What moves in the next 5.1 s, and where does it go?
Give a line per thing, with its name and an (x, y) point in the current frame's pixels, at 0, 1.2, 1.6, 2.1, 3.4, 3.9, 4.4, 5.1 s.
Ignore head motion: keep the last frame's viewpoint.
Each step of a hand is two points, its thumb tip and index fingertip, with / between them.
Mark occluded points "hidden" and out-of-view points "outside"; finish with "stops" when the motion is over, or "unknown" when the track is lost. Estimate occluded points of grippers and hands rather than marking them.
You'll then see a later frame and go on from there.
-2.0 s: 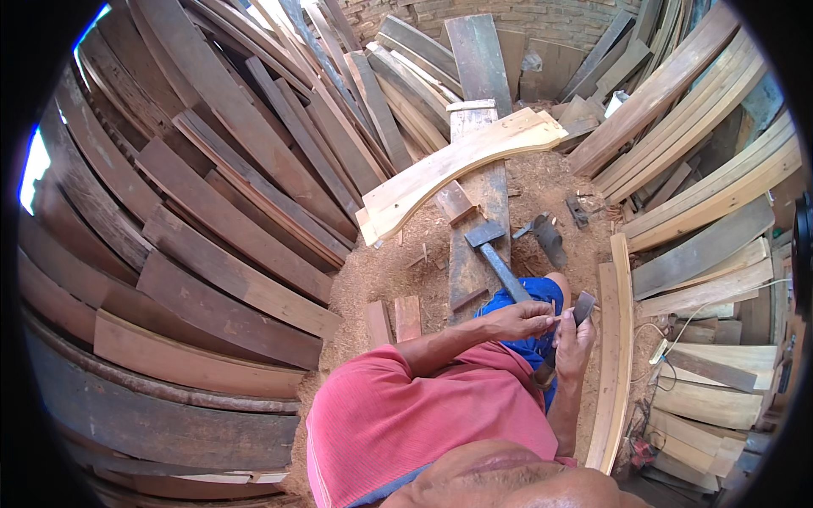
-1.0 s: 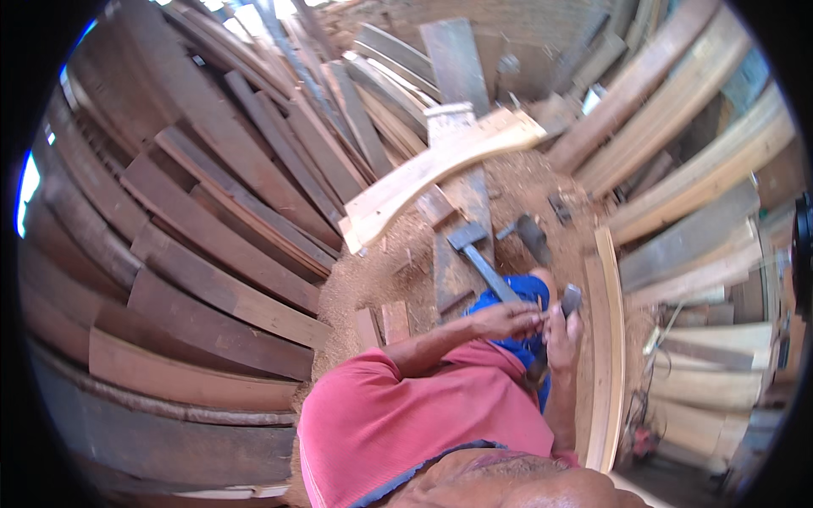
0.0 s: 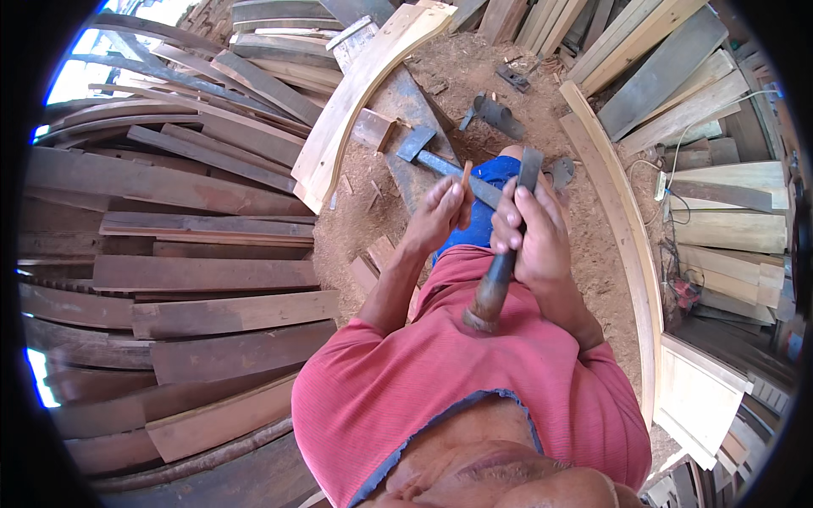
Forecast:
wide chisel with wooden handle: (506, 248) (478, 254) (546, 271) (545, 208) (532, 216) (504, 232) (474, 257) (484, 257)
thin wooden peg: (465, 178) (480, 156) (490, 229) (520, 186) (494, 167) (479, 138) (488, 151) (495, 155)
left hand: (463, 184)/(471, 199) (466, 156)/(482, 162) (489, 229)/(484, 251) (522, 192)/(522, 201) (479, 174)/(493, 198) (464, 148)/(483, 166) (468, 165)/(469, 180) (473, 168)/(474, 188)
right hand: (523, 183)/(510, 188) (477, 203)/(466, 209) (565, 205)/(553, 208) (535, 176)/(536, 181) (550, 167)/(539, 154) (519, 171)/(508, 169) (477, 203)/(465, 209) (485, 203)/(475, 213)

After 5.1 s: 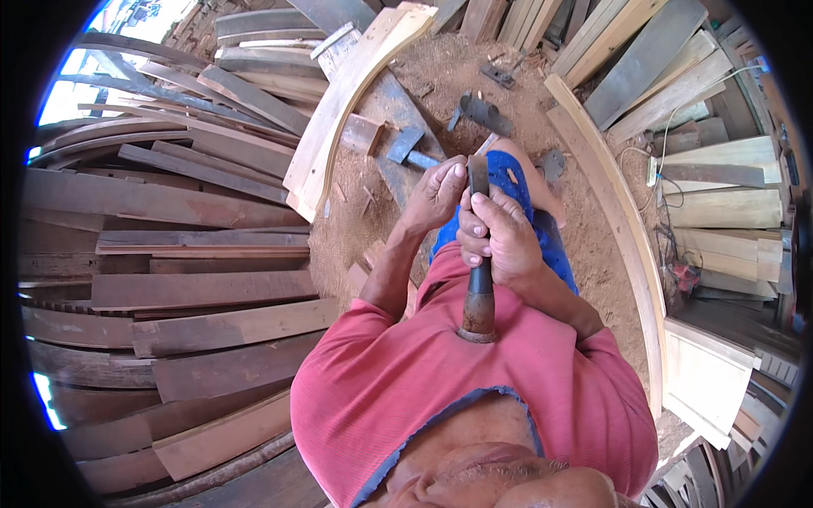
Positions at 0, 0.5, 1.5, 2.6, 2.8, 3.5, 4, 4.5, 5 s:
wide chisel with wooden handle: (480, 250) (536, 215) (483, 229) (474, 246) (482, 248) (475, 251) (567, 243) (539, 189) (532, 191)
thin wooden peg: (484, 149) (474, 172) (483, 128) (478, 140) (472, 165) (479, 147) (477, 237) (510, 177) (500, 146)
left hand: (462, 163)/(465, 183) (462, 189)/(464, 201) (461, 135)/(473, 159) (460, 156)/(470, 159) (463, 193)/(465, 199) (461, 165)/(463, 166) (469, 237)/(465, 244) (491, 185)/(508, 212) (484, 161)/(497, 183)
right hand: (477, 196)/(467, 207) (531, 168)/(527, 167) (487, 169)/(474, 173) (472, 188)/(459, 201) (494, 191)/(482, 203) (475, 196)/(462, 205) (595, 194)/(581, 198) (521, 152)/(518, 154) (547, 140)/(534, 135)

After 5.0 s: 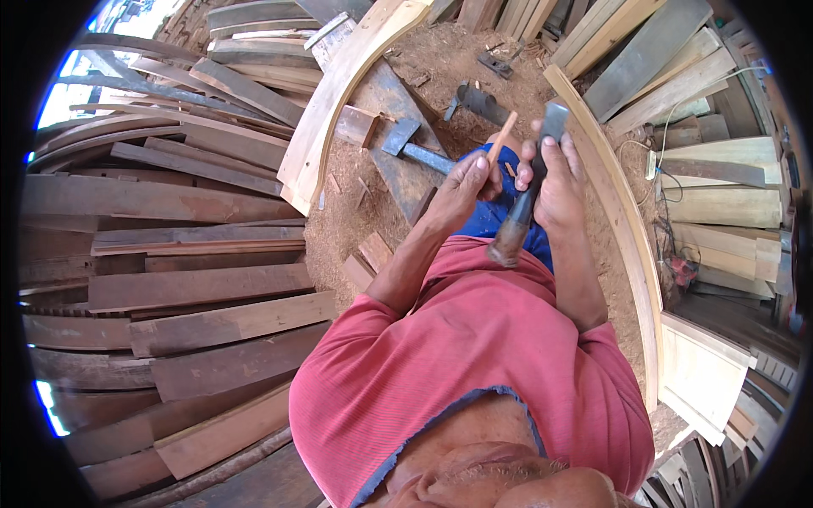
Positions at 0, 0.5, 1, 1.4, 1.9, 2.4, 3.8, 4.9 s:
wide chisel with wooden handle: (531, 188) (472, 249) (513, 215) (469, 246) (474, 250) (531, 213) (517, 244) (537, 195)
thin wooden peg: (499, 141) (482, 138) (463, 146) (483, 132) (478, 141) (471, 165) (460, 171) (502, 184)
left hand: (482, 156)/(495, 179) (459, 151)/(458, 166) (445, 163)/(465, 181) (458, 142)/(464, 160) (458, 166)/(460, 176) (456, 191)/(468, 206) (437, 181)/(452, 214) (483, 181)/(503, 205)
right hand: (548, 136)/(534, 131) (470, 191)/(457, 200) (529, 153)/(517, 155) (468, 189)/(455, 198) (475, 194)/(463, 203) (525, 165)/(518, 164) (540, 173)/(524, 181) (517, 157)/(513, 157)

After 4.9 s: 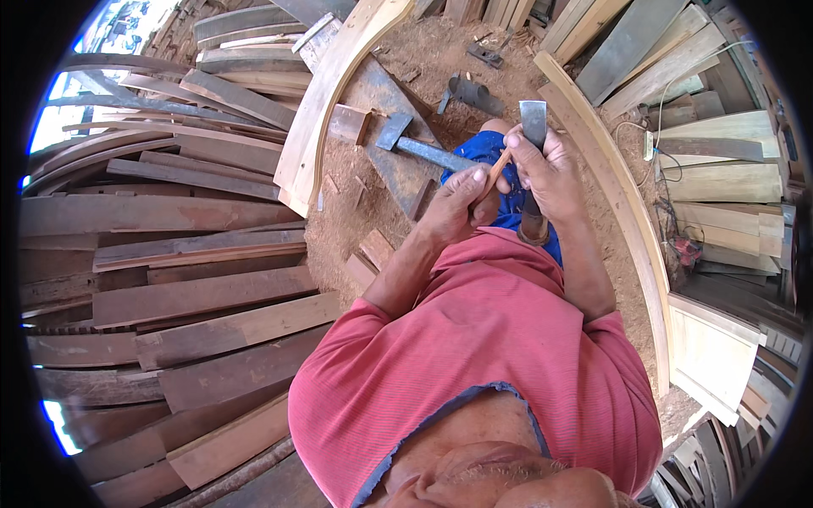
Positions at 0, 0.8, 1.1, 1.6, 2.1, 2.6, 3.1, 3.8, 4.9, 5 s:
wide chisel with wooden handle: (533, 177) (476, 237) (530, 233) (469, 236) (513, 192) (520, 168) (469, 234) (513, 181) (468, 224) (466, 232)
thin wooden peg: (497, 169) (475, 128) (472, 195) (471, 129) (466, 165) (488, 156) (477, 118) (483, 159) (456, 110) (471, 115)
left hand: (478, 167)/(500, 190) (454, 143)/(456, 163) (463, 206)/(461, 224) (447, 145)/(453, 154) (441, 173)/(459, 199) (462, 168)/(477, 195) (448, 128)/(456, 150) (463, 161)/(484, 186) (435, 124)/(456, 149) (446, 120)/(460, 146)
right hand: (510, 140)/(506, 140) (473, 177)/(461, 188) (551, 168)/(535, 173) (464, 176)/(454, 187) (495, 147)/(484, 139) (509, 124)/(503, 129) (462, 171)/(452, 184) (499, 133)/(489, 133) (467, 161)/(456, 169) (461, 171)/(451, 181)

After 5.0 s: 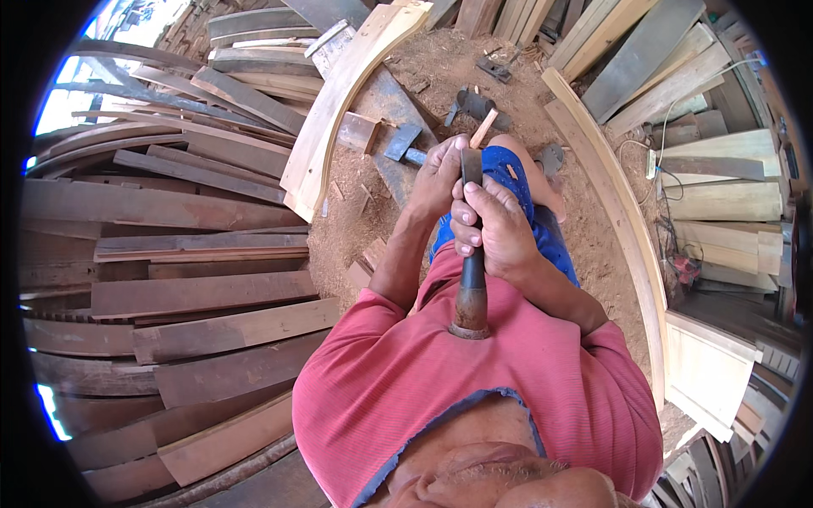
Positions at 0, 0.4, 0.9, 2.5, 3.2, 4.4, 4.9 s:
wide chisel with wooden handle: (473, 245) (525, 241) (481, 249) (486, 255) (516, 225) (531, 194) (481, 252)
thin wooden peg: (481, 131) (459, 198) (481, 146) (485, 148) (473, 159) (494, 154) (484, 145)
left hand: (457, 134)/(470, 160) (453, 205)/(456, 229) (465, 163)/(470, 168) (467, 155)/(475, 181) (467, 176)/(467, 186) (479, 161)/(493, 179) (464, 161)/(466, 174)
right hand: (470, 186)/(460, 195) (540, 179)/(527, 188) (479, 189)/(469, 198) (484, 191)/(471, 203) (515, 172)/(502, 169) (550, 142)/(536, 132) (480, 197)/(468, 205)

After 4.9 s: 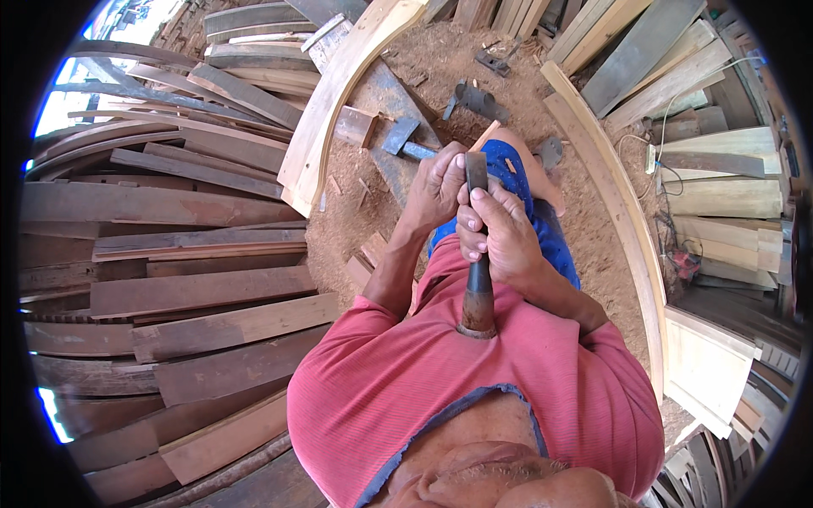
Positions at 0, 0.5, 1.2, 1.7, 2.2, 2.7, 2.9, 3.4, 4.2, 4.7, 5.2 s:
wide chisel with wooden handle: (479, 246) (489, 246) (535, 200) (491, 241) (528, 188) (539, 179) (538, 180) (475, 238) (476, 243) (479, 238) (539, 251)
thin wooden peg: (483, 138) (482, 162) (502, 164) (483, 170) (494, 179) (500, 175) (502, 179) (488, 121) (489, 127) (486, 117) (491, 213)
left hand: (462, 155)/(464, 168) (468, 186)/(472, 190) (483, 170)/(502, 194) (470, 174)/(471, 193) (476, 170)/(497, 200) (476, 176)/(498, 206) (483, 178)/(496, 211) (456, 127)/(471, 157) (456, 140)/(468, 175) (449, 129)/(468, 164) (468, 203)/(465, 235)
right hand: (478, 191)/(466, 199) (495, 189)/(481, 196) (548, 144)/(536, 141) (502, 183)/(488, 190) (505, 154)/(502, 147) (520, 139)/(517, 144) (526, 139)/(517, 144) (473, 180)/(459, 185) (477, 180)/(466, 190) (473, 176)/(465, 185) (558, 211)/(545, 214)

